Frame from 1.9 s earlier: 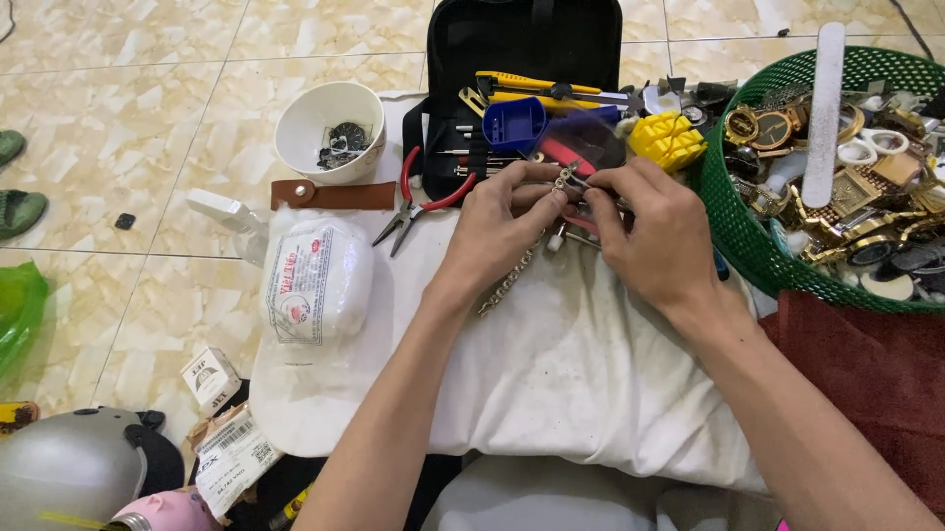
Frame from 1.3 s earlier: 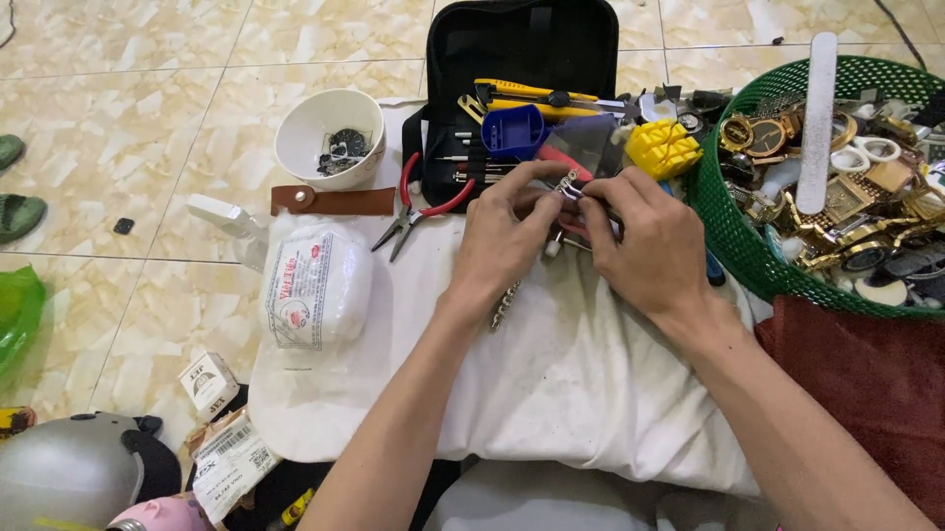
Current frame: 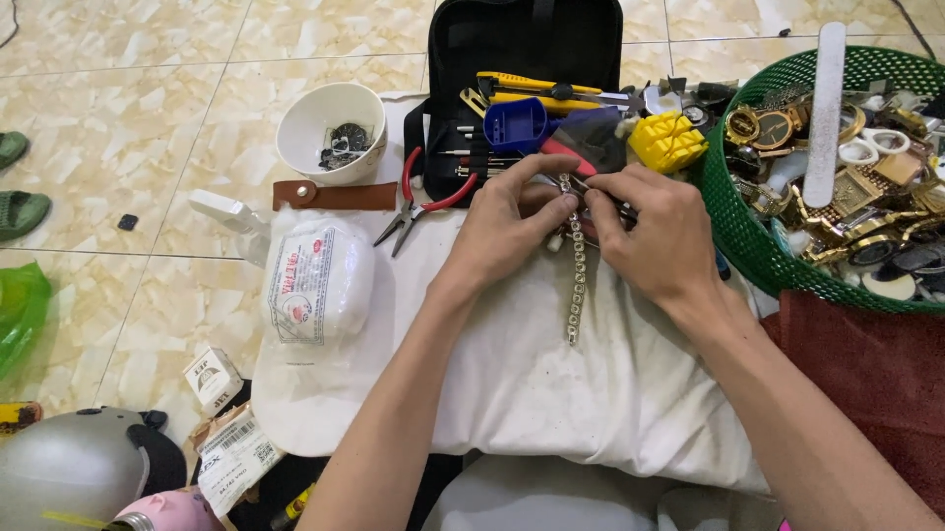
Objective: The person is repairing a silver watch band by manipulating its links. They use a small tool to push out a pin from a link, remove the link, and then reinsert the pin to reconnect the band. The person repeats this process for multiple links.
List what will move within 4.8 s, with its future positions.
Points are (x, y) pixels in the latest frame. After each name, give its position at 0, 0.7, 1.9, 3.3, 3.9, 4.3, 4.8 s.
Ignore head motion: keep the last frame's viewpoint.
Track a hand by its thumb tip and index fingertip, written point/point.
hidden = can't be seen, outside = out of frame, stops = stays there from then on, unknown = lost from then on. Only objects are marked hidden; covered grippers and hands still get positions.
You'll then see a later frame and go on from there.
silver link watch band: (577, 251) (581, 250) (586, 254) (579, 252) (554, 252) (561, 254) (563, 257)

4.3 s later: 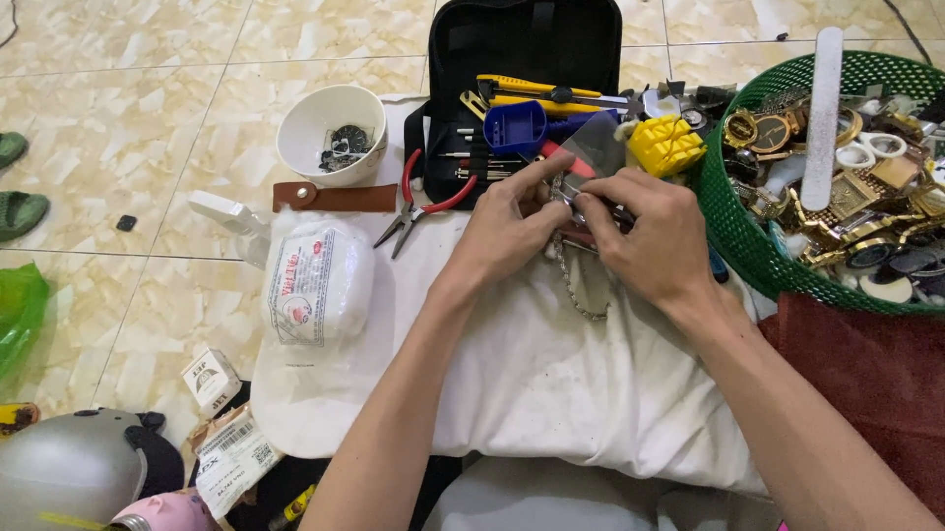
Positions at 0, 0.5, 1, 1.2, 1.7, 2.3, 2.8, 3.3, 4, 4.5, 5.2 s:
left hand: (562, 218)/(569, 165) (560, 218)/(568, 166) (566, 218)/(568, 168) (562, 217)/(569, 168) (560, 219)/(570, 167) (556, 213)/(574, 162) (565, 206)/(564, 181) (566, 207)/(564, 192) (560, 205)/(563, 190) stops

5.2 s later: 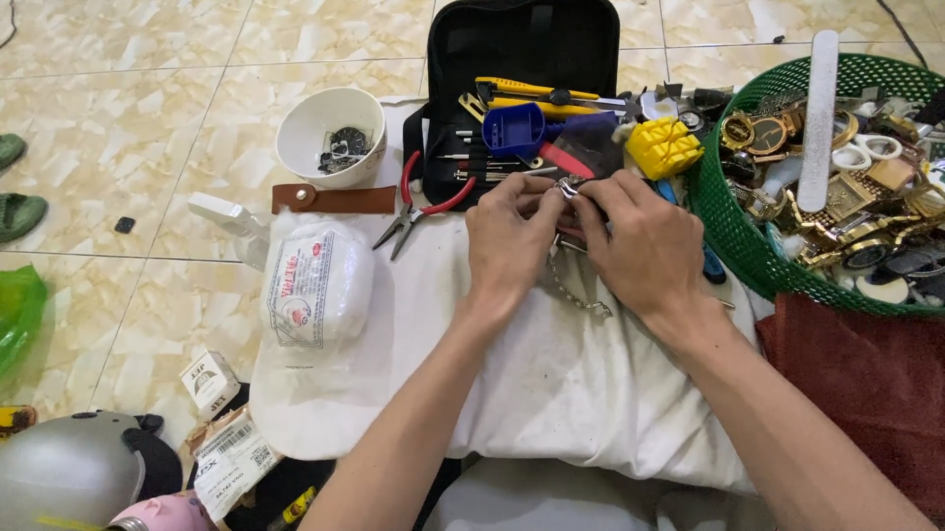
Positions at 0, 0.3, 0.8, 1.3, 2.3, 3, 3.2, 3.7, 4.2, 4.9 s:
silver link watch band: (552, 263) (554, 260) (550, 276) (554, 266) (551, 256) (541, 259) (536, 251) (534, 270) (541, 269) (544, 269)
left hand: (556, 198)/(556, 188) (554, 200)/(558, 190) (556, 199)/(558, 189) (558, 200)/(560, 189) (563, 197)/(565, 193) (559, 192)/(558, 190) (564, 193)/(573, 193) stops

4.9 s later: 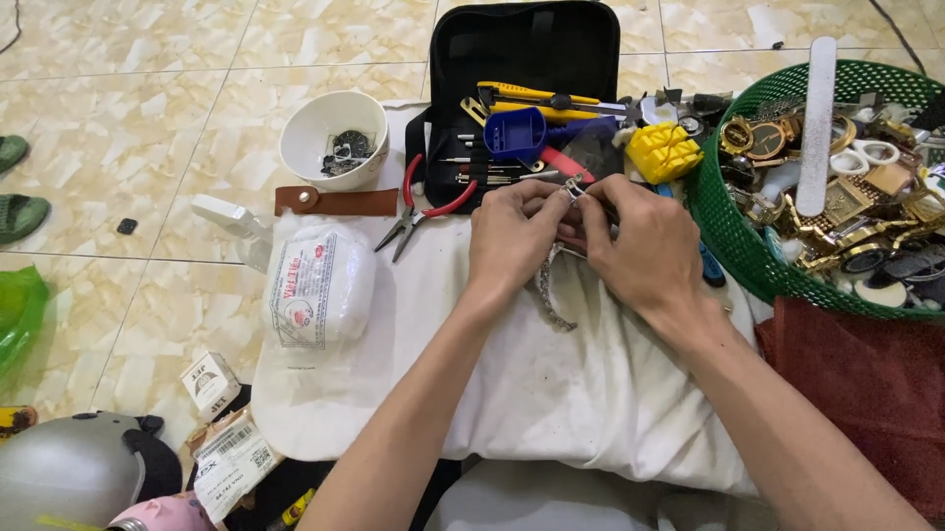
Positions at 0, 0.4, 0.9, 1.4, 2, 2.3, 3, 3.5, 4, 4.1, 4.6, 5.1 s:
silver link watch band: (545, 270) (546, 269) (546, 262) (544, 259) (547, 260) (549, 257) (548, 254) (542, 256) (515, 265) (515, 266) (502, 278) (496, 280)
small metal pin tool: (580, 193) (582, 192) (577, 193) (575, 194) (577, 194) (576, 194) (576, 192) (582, 193) (586, 193) (586, 194) (594, 200) (602, 199)
right hand: (591, 199)/(590, 204) (591, 197)/(591, 202) (585, 203)/(589, 203) (584, 201)/(587, 202) (584, 200)/(589, 201) (582, 200)/(589, 203) (582, 200)/(590, 204) (588, 198)/(591, 201) (590, 196)/(590, 196) (591, 195)/(591, 197) (579, 203)/(587, 193) (591, 198)/(582, 179)

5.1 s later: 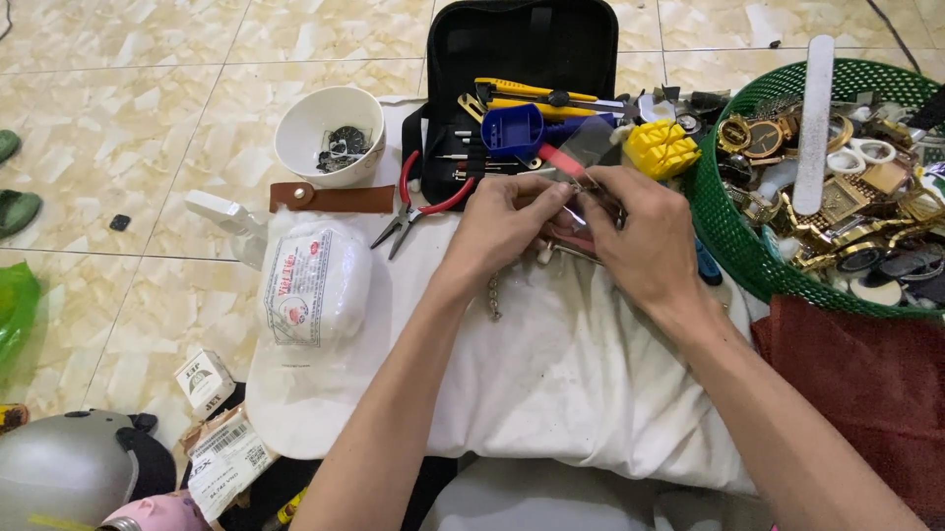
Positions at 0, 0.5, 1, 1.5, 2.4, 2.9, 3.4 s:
silver link watch band: (495, 277) (546, 179) (561, 184) (536, 261) (543, 258) (560, 261) (561, 267)
clear plastic bag: (583, 145) (523, 138) (540, 142) (547, 153) (553, 153) stops
left hand: (565, 196)/(571, 198) (554, 194)/(547, 169) (563, 199)/(562, 187) (564, 199)/(572, 222) (555, 189)/(570, 199) (556, 195)/(562, 208) (558, 191)/(562, 213)
right hand: (590, 195)/(580, 176) (591, 187)/(588, 179) (594, 191)/(589, 176) (589, 191)/(595, 165) (590, 196)/(588, 190) (587, 199)/(583, 194) (587, 199)/(581, 195)

